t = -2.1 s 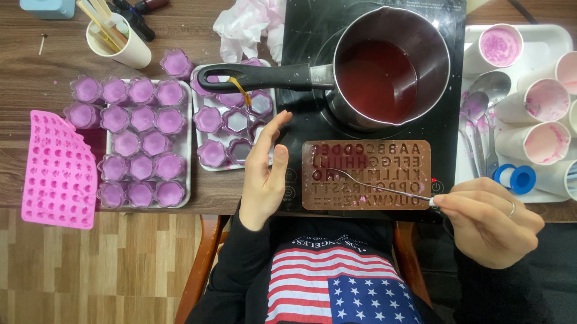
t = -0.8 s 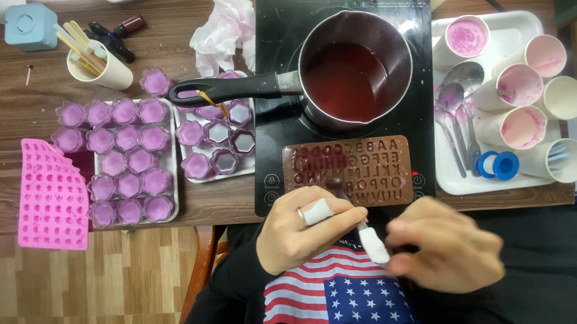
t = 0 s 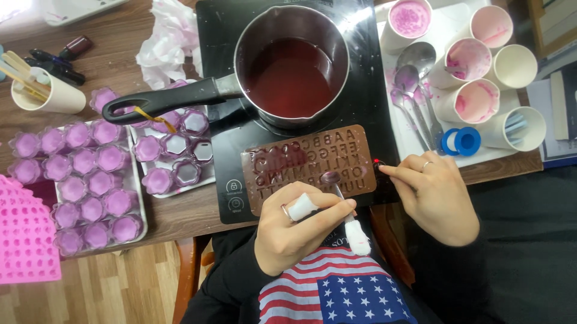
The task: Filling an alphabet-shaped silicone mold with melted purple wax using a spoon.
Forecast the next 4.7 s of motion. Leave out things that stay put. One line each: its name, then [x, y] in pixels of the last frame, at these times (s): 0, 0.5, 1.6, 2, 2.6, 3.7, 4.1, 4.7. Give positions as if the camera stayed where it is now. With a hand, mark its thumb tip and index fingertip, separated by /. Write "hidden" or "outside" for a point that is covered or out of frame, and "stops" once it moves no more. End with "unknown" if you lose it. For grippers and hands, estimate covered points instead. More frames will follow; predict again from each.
long metal spoon with white-wrapped handle: [344, 209] [347, 206] [358, 172] [385, 139] [351, 72] [338, 94] [347, 91] [353, 97]
left hand: [350, 218]/[353, 199] [348, 214]/[355, 197] [277, 194]/[258, 174] [246, 188]/[233, 174] [234, 182]/[228, 164] [234, 174]/[232, 157] [234, 172]/[229, 147] [232, 173]/[222, 137]
right hand: [392, 179]/[382, 169] [387, 178]/[375, 163] [394, 190]/[399, 173] [480, 116]/[462, 113] [393, 75]/[388, 69] [406, 85]/[392, 87] [423, 88]/[410, 90] [433, 95]/[420, 99]

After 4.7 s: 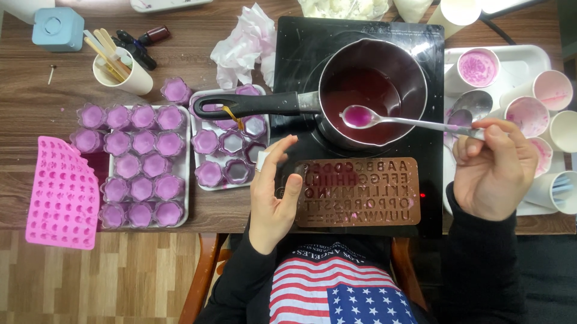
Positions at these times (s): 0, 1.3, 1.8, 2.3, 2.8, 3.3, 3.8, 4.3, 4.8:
long metal spoon with white-wrapped handle: [410, 122] [388, 181] [390, 182] [403, 181] [408, 184] [411, 189] [438, 132] [420, 100] [395, 126]
left hand: [301, 174]/[291, 139] [286, 168]/[284, 133] [284, 168]/[283, 133] [285, 167]/[283, 132] [285, 167]/[283, 133] [284, 167]/[283, 133] [284, 168]/[283, 132] [287, 170]/[287, 136] [289, 169]/[288, 136]
right hand: [492, 133]/[479, 136] [440, 174]/[429, 169] [444, 174]/[433, 172] [458, 172]/[446, 173] [460, 179]/[451, 180] [466, 184]/[456, 183] [528, 140]/[512, 145] [473, 110]/[466, 105] [439, 117]/[429, 122]

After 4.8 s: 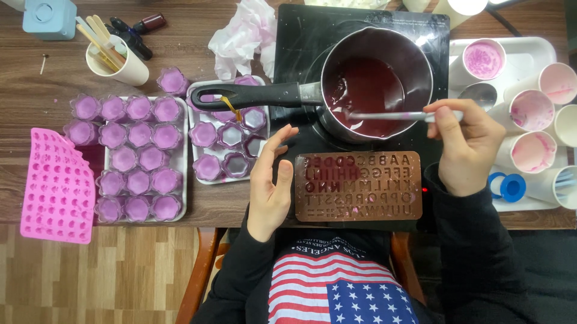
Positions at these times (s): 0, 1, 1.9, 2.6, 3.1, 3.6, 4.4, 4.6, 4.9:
long metal spoon with white-wrapped handle: [397, 116] [400, 107] [411, 170] [414, 177] [420, 179] [445, 137] [402, 82] [383, 105] [381, 100]
right hand: [442, 107]/[431, 112] [476, 113]/[462, 115] [479, 166]/[465, 169] [473, 173]/[462, 174] [479, 176]/[468, 177] [533, 140]/[513, 146] [451, 89]/[435, 89] [437, 95]/[421, 96] [449, 96]/[432, 96]

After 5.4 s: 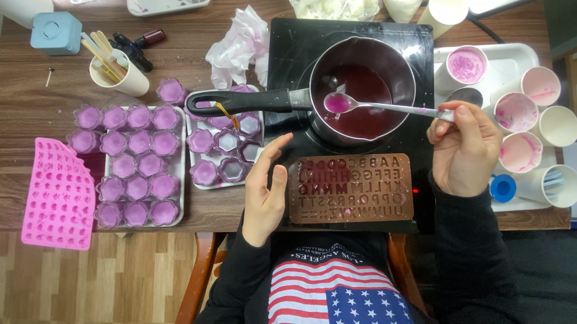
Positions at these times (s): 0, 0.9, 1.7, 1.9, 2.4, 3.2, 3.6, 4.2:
long metal spoon with white-wrapped handle: [389, 107] [397, 111] [391, 113] [391, 116] [400, 115] [411, 165] [405, 180] [417, 187]
right hand: [463, 109]/[445, 111] [474, 111]/[456, 114] [465, 113]/[448, 113] [464, 115]/[447, 115] [477, 116]/[456, 120] [483, 155]/[465, 162] [471, 165]/[453, 172] [484, 181]/[465, 184]

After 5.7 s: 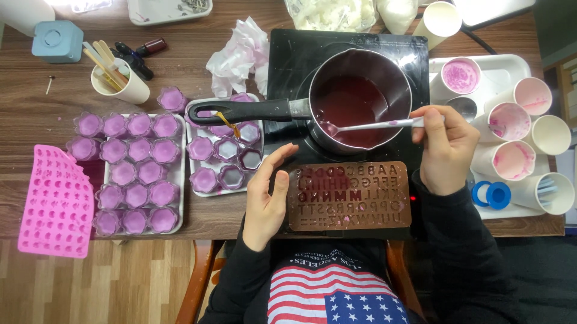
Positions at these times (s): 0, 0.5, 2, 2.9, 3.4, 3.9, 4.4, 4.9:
long metal spoon with white-wrapped handle: [377, 126] [382, 116] [414, 161] [399, 189] [405, 187] [414, 188] [417, 188] [431, 138]
right hand: [431, 111]/[416, 115] [454, 112]/[439, 113] [492, 155]/[473, 162] [463, 174]/[447, 181] [474, 173]/[458, 180] [483, 172]/[466, 181] [489, 171]/[473, 181] [514, 131]/[497, 147]

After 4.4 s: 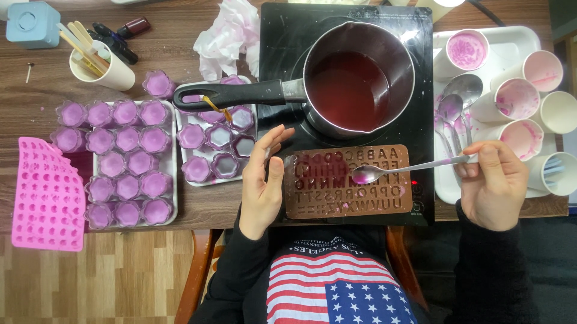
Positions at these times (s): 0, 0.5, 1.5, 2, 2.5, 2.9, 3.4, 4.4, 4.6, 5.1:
long metal spoon with white-wrapped handle: [413, 167] [428, 115] [373, 103] [382, 98] [397, 103] [417, 144] [415, 164] [418, 163] [420, 162] [420, 154]
left hand: [280, 156]/[281, 127] [280, 157]/[281, 128] [276, 157]/[279, 129] [283, 159]/[274, 124] [290, 162]/[277, 121] [291, 160]/[279, 120] [290, 157]/[282, 120] [286, 157]/[281, 123] stops
right hand: [488, 147]/[471, 158] [515, 103]/[498, 122] [438, 85]/[421, 90] [458, 87]/[440, 94] [479, 96]/[461, 104] [500, 135]/[480, 147] [487, 154]/[469, 161] [490, 153]/[471, 159] [495, 153]/[477, 160] [495, 147]/[475, 155]

